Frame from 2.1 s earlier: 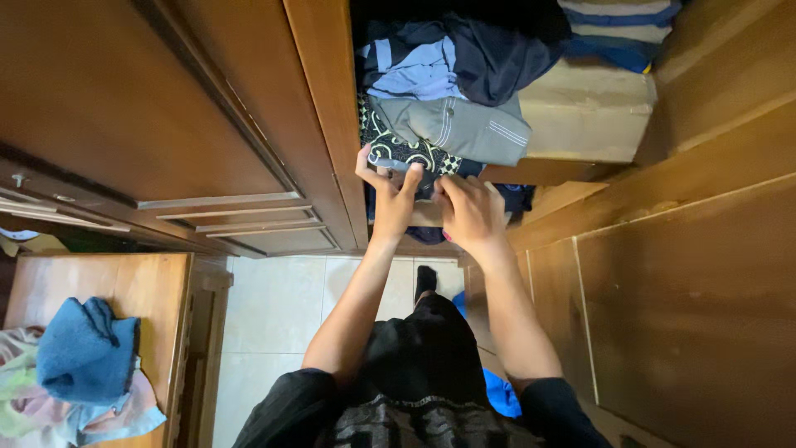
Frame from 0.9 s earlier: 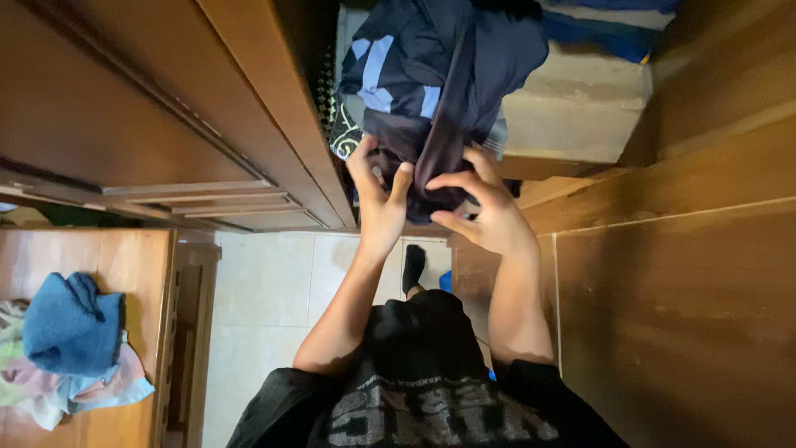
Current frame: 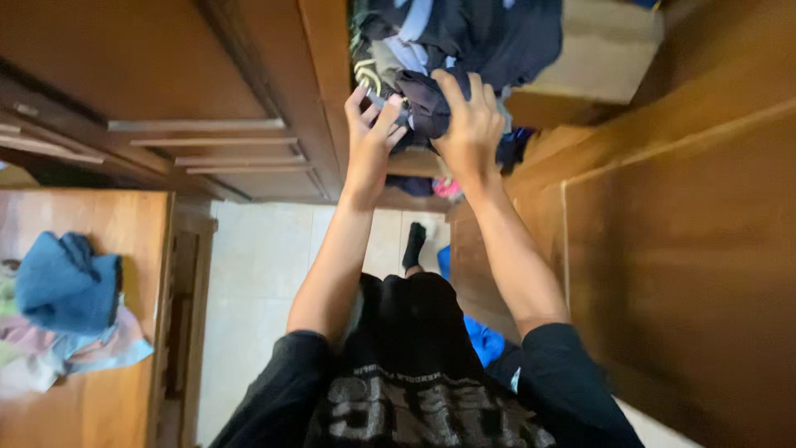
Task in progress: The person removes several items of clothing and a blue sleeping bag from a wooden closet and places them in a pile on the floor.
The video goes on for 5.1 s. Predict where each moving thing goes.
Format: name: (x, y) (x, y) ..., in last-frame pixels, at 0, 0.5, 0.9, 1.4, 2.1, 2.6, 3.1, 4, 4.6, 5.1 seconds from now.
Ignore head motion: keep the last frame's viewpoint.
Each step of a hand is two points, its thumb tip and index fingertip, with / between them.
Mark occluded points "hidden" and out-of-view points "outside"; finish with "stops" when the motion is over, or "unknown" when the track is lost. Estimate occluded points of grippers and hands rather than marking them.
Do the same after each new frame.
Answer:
bundle of navy, grey and patterned clothes: (435, 62) (463, 206) (522, 326) outside outside outside hidden hidden hidden hidden
left hand: (394, 102)/(368, 84) (448, 235)/(420, 208) (506, 349)/(493, 319) outside outside/(586, 444) (523, 378)/(540, 360) (403, 322)/(424, 318) (631, 117)/(696, 44) unknown
right hand: (431, 117)/(436, 69) (450, 253)/(471, 228) (504, 367)/(536, 358) outside outside/(581, 443) (525, 402)/(565, 384) (451, 352)/(476, 324) (629, 111)/(732, 18) unknown

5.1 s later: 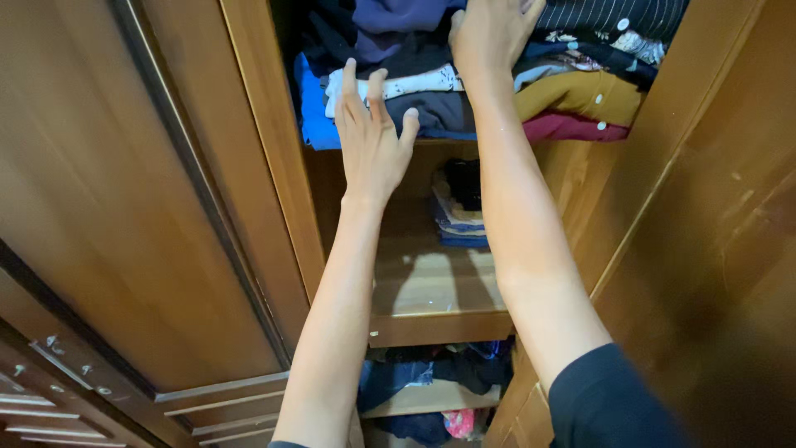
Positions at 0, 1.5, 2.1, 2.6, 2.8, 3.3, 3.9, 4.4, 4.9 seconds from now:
purple sweatshirt with blue and white print: (398, 17) (537, 214) (413, 346) (405, 374) (415, 417) (394, 388) (368, 387) outside outside
black T-shirt with white print: (398, 55) (398, 55) (398, 55) (398, 55) (398, 55) (398, 55) (477, 217) (458, 385) (438, 426)
left hand: (411, 115)/(382, 69) (413, 240)/(421, 242) (417, 363)/(385, 298) (354, 369)/(336, 311) (427, 379)/(384, 299) (399, 346)/(380, 297) (383, 339)/(326, 291) (406, 394)/(401, 358) (411, 418)/(409, 392)
right hand: (460, 14)/outside (490, 246)/(613, 208) (450, 340)/(458, 310) (440, 319)/(443, 311) (414, 340)/(417, 326) (398, 132)/(430, 56) (554, 238)/(552, 238) (515, 351)/(519, 346) (415, 344)/(416, 327)

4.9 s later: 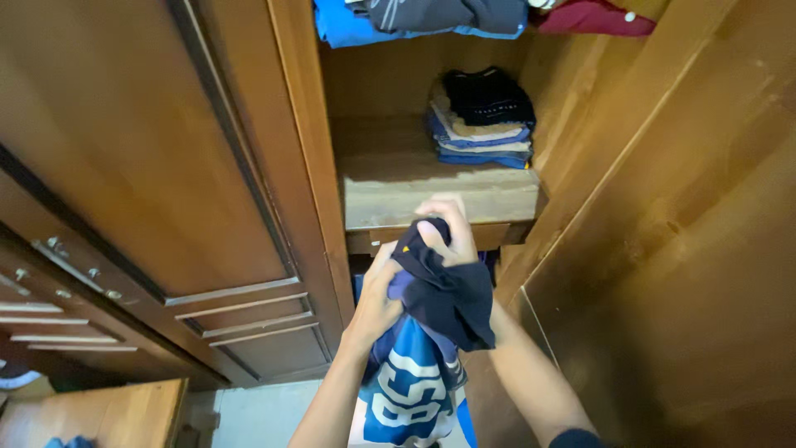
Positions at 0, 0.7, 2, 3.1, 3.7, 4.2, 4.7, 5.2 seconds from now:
purple sweatshirt with blue and white print: (410, 377) (383, 353) outside outside outside stops
black T-shirt with white print: (445, 286) (403, 251) outside outside outside stops
stack of blue, grey and white shirts: (417, 17) (395, 11) outside outside outside hidden hidden hidden
left hand: (414, 288)/(415, 265) (366, 271)/(332, 237) outside/(566, 430) outside outside (506, 397)/(505, 364) (403, 195)/(398, 161) (416, 118)/(397, 56)
right hand: (424, 223)/(425, 207) (430, 41)/outside outside outside outside (511, 382)/(525, 350) (429, 145)/(456, 84) outside

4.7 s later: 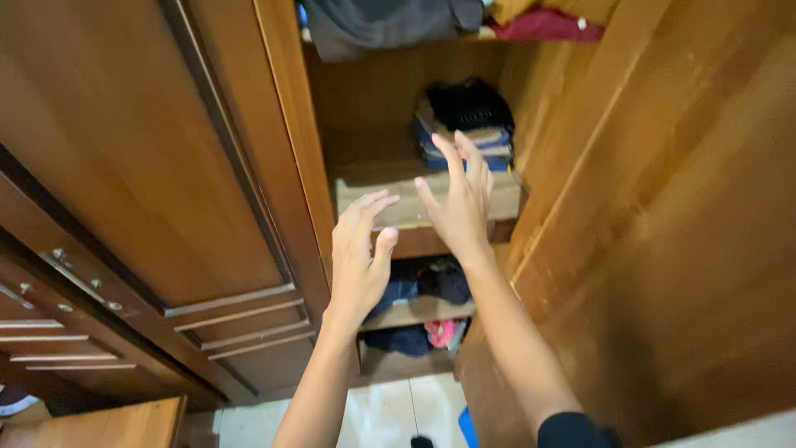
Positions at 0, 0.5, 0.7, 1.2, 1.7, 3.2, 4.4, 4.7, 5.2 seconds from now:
bundle of charcoal and light blue clothes: (386, 22) (364, 8) outside (375, 1) (381, 10) (482, 392) outside outside outside
left hand: (395, 227)/(391, 200) (405, 163)/(388, 118) (405, 161)/(392, 119) (397, 150)/(389, 114) (393, 152)/(387, 120) (464, 385)/(442, 341) outside outside outside
right hand: (417, 181)/(435, 135) (380, 60)/(369, 18) (411, 5)/outside (385, 61)/outside (372, 31)/outside (486, 445)/(498, 409) outside outside outside

